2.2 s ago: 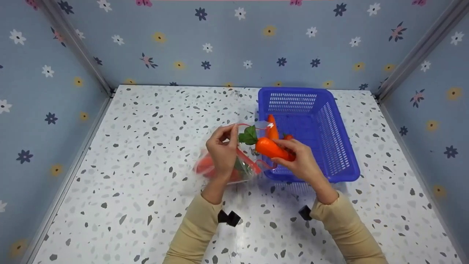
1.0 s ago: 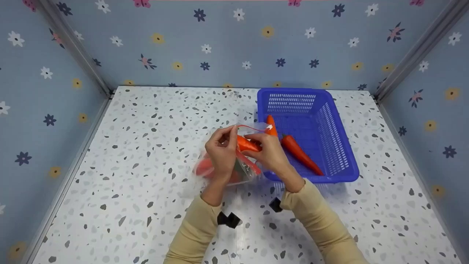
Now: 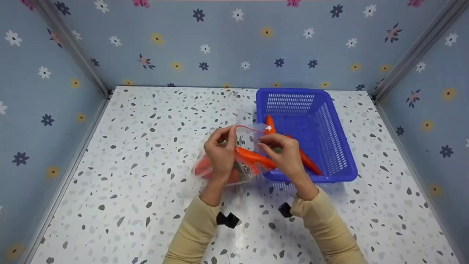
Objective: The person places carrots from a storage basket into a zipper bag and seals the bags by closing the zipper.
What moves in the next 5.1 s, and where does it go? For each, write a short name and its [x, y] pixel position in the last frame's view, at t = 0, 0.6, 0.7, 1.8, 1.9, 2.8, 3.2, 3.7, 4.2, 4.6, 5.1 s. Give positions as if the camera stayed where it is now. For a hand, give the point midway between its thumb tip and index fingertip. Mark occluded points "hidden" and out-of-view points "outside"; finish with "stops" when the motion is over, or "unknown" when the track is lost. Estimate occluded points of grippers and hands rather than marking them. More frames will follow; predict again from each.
red-orange carrot with short stem: [305, 159] [305, 159] [305, 159] [305, 159] [305, 159] [299, 155] [298, 153] [298, 149] [301, 140] [300, 137] [283, 151]
right hand: [254, 139] [278, 141] [279, 141] [293, 149] [294, 150] [297, 158] [296, 157] [295, 152] [297, 144] [297, 141] [285, 153]

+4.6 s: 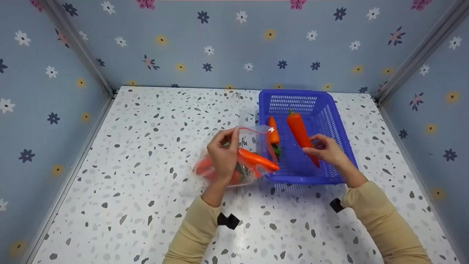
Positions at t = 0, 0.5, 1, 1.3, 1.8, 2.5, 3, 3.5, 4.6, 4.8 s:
red-orange carrot with short stem: [302, 136] [287, 148] [274, 155] [267, 156] [260, 156] [253, 152] hidden hidden hidden hidden
right hand: [299, 142] [287, 154] [276, 162] [270, 162] [260, 154] [249, 143] [246, 141] [255, 121] [268, 94] [271, 98]

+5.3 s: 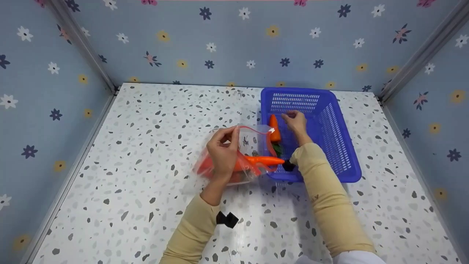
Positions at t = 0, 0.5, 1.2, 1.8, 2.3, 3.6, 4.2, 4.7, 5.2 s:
orange carrot with thin dark leaves: [275, 129] [275, 129] [275, 129] [274, 129] [279, 124] [284, 135] [281, 157] [269, 161] [260, 152]
right hand: [277, 111] [275, 121] [269, 130] [270, 129] [274, 123] [281, 136] [282, 160] [269, 162] [260, 152]

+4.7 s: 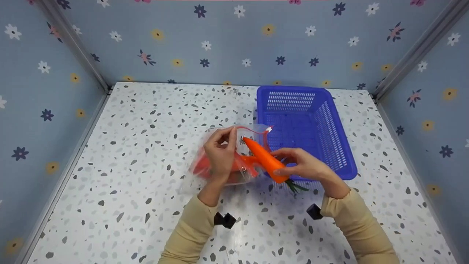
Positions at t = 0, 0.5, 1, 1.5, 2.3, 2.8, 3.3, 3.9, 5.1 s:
clear zipper bag with red seal: [234, 156] [234, 157] [235, 157] [235, 157] [238, 155] [240, 153] [240, 151] [239, 142] [230, 132]
orange carrot with broad green leaves: [250, 160] [250, 160] [250, 160] [250, 160] [258, 159] [258, 161] [257, 163] [243, 150] [235, 137]
orange carrot with thin dark leaves: [267, 161] [257, 151] [249, 147] hidden hidden hidden hidden hidden hidden
left hand: [231, 126] [231, 127] [231, 126] [232, 126] [227, 121] [229, 117] [225, 113] [218, 109] [212, 109]
right hand: [266, 161] [256, 150] [251, 140] [246, 141] [270, 128] [265, 126] [265, 126] [272, 106] [259, 90]

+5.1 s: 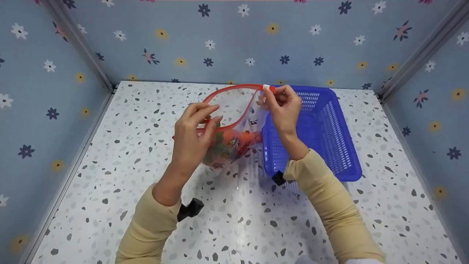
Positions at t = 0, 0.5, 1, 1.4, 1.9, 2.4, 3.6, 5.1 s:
clear zipper bag with red seal: [233, 132] [232, 133] [232, 132] [233, 133] [233, 134] [234, 134] [222, 137] [240, 132]
orange carrot with green leaves: hidden [211, 130] [213, 128] [223, 115] [230, 121] hidden hidden hidden
left hand: [215, 109] [211, 114] [211, 110] [213, 105] [221, 110] [228, 114] [265, 97] [239, 98]
right hand: [262, 90] [261, 93] [263, 95] [262, 95] [263, 95] [258, 97] [263, 99] [270, 89]

